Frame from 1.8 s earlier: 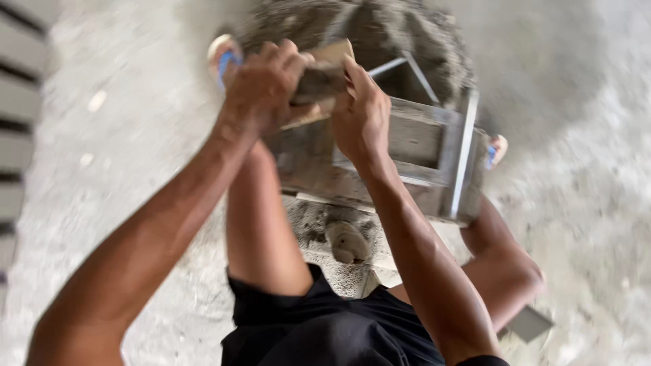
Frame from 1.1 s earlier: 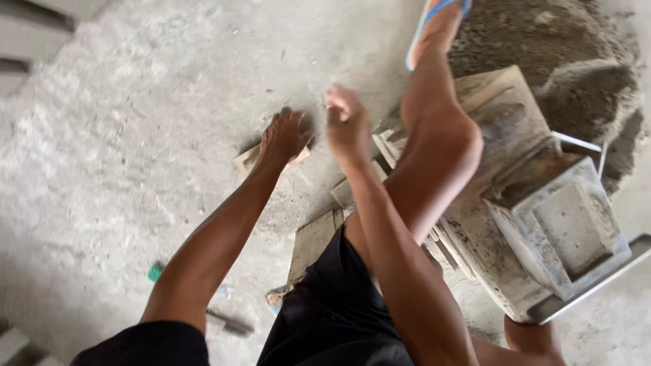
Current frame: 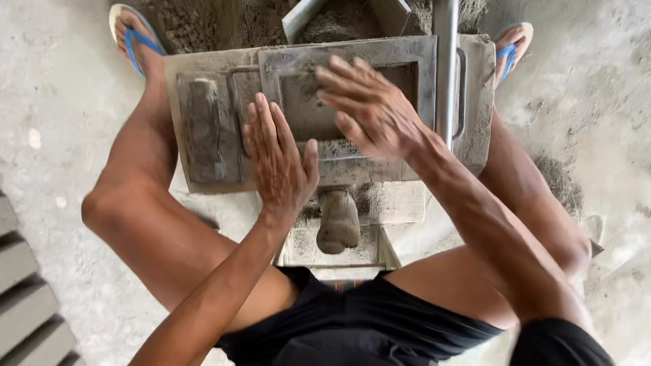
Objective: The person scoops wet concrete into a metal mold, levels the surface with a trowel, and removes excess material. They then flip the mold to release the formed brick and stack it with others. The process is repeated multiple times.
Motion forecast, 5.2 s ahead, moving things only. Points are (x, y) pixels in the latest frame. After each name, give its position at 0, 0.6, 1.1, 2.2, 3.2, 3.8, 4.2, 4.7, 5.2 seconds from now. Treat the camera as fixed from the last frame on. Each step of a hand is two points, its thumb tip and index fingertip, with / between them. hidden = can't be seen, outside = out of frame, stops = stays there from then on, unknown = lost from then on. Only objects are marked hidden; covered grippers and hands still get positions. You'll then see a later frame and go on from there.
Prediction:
flat metal trowel: (595, 248) (595, 248) (565, 250) (620, 262) (490, 52) (387, 120) (462, 70) (455, 108) (366, 131)
left hand: (314, 153)/(276, 118) (593, 138)/(608, 127) (599, 244)/(594, 233) outside/(644, 189) (277, 106)/(286, 66) (297, 113)/(299, 75) (303, 111)/(302, 70) (294, 109)/(293, 67) (304, 116)/(286, 76)
right hand: (345, 122)/(328, 83) (618, 161)/(639, 138) (556, 277)/(554, 274) (595, 263)/(588, 273) (475, 101)/(489, 88) (391, 125)/(442, 83) (457, 89)/(482, 70) (451, 120)/(484, 109) (377, 149)/(385, 135)

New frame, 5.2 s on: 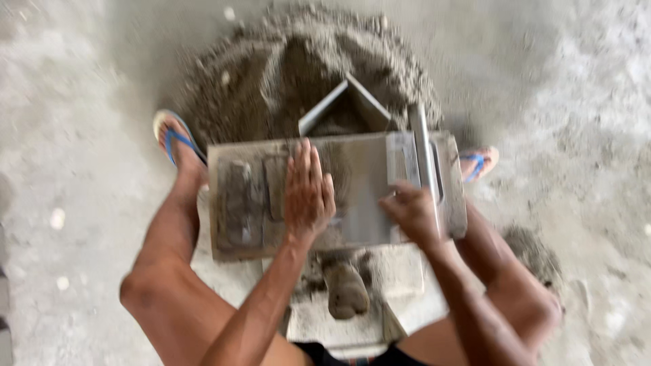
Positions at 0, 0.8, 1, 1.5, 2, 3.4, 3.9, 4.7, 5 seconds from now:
flat metal trowel: (374, 189) (615, 228) (614, 281) (548, 283) stops
metal press lid with handle: (239, 202) (239, 202) (239, 202) (239, 202) (235, 202) (349, 180) stops
steel pipe: (426, 168) (426, 168) (426, 168) (426, 168) (426, 168) (429, 168) (452, 207) (396, 181) (390, 206)
left hand: (329, 178)/(316, 150) (575, 204)/(570, 190) (591, 264)/(585, 248) (531, 206)/(526, 194) (267, 171)/(264, 164) (380, 199)/(361, 172) (388, 197)/(367, 163) (343, 219)/(325, 161) (341, 220)/(326, 164)
right hand: (383, 203)/(388, 194) (604, 249)/(616, 239) (602, 297)/(634, 293) (566, 237)/(558, 244) (342, 194)/(339, 183) (440, 192)/(430, 192) (448, 196)/(450, 187) (368, 194)/(368, 203) (377, 169)/(370, 181)

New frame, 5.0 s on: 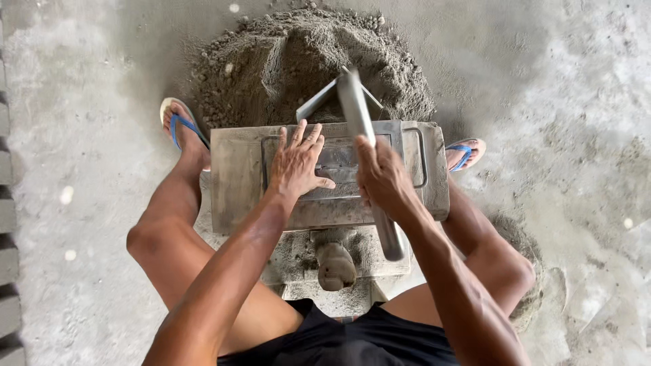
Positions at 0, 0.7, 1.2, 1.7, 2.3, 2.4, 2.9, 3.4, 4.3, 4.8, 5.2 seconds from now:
metal brick mold with handles: (344, 161) (344, 161) (344, 161) (346, 162) (346, 165) (346, 180) (338, 119) (348, 265) (339, 252) stops
metal press lid with handle: (341, 161) (346, 157) (346, 154) (346, 161) (347, 166) (346, 182) (339, 124) (346, 277) (338, 318) (342, 274) (343, 272)
steel pipe: (370, 165) (366, 189) (357, 190) (441, 169) (431, 171) stops
left hand: (334, 193)/(322, 143) (334, 190)/(323, 143) (336, 189)/(322, 142) (275, 130)/(269, 136) (277, 139)/(274, 153) (277, 155)/(273, 168) (269, 100)/(267, 117) (285, 222)/(282, 233) (282, 248)/(283, 260) (369, 311)/(365, 273) (368, 305)/(368, 273)
right hand: (365, 142)/(360, 155) (354, 165)/(354, 188) (351, 175)/(348, 192) (429, 157)/(438, 174) (410, 133)/(406, 137) (409, 144)/(405, 151) (400, 86)/(397, 91) (427, 246)/(420, 247) (402, 239)/(403, 243) (402, 299)/(398, 277) (394, 309)/(392, 286)

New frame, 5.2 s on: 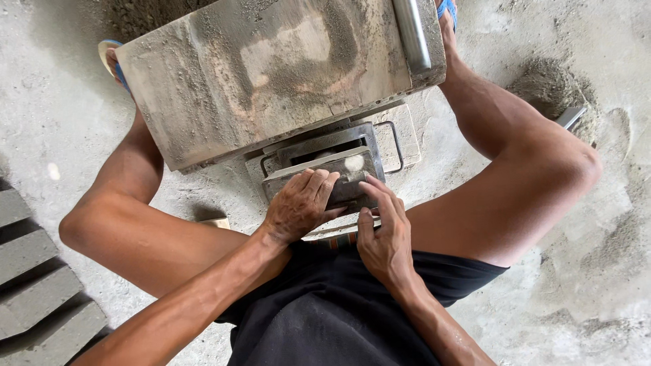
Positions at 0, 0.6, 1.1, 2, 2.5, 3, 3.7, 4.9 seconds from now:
metal press lid with handle: (325, 183) (153, 92) (109, 101) stops
gray concrete brick: (317, 165) (317, 165) (317, 165) (244, 110) hidden hidden hidden outside
left hand: (349, 214)/(339, 178) (187, 105)/(163, 102) (196, 136)/(204, 141) (142, 122)/(193, 120) unknown
right hand: (369, 214)/(361, 187) (165, 87)/(140, 76) (305, 83)/(290, 63) (305, 48)/(308, 67) unknown

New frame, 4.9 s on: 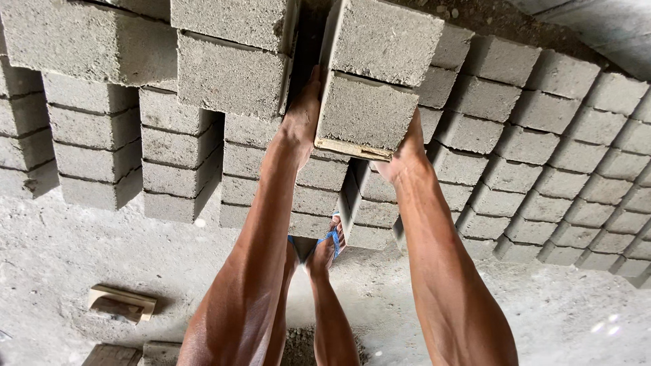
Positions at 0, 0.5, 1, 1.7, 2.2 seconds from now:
gray concrete brick: (367, 112) (373, 108) (404, 113) hidden hidden
dark rectangular base plate: (353, 149) (359, 147) outside hidden outside
left hand: (321, 77)/(320, 62) (310, 116)/(308, 107) outside outside outside
right hand: (408, 101)/(379, 104) (398, 126)/(386, 123) outside unknown

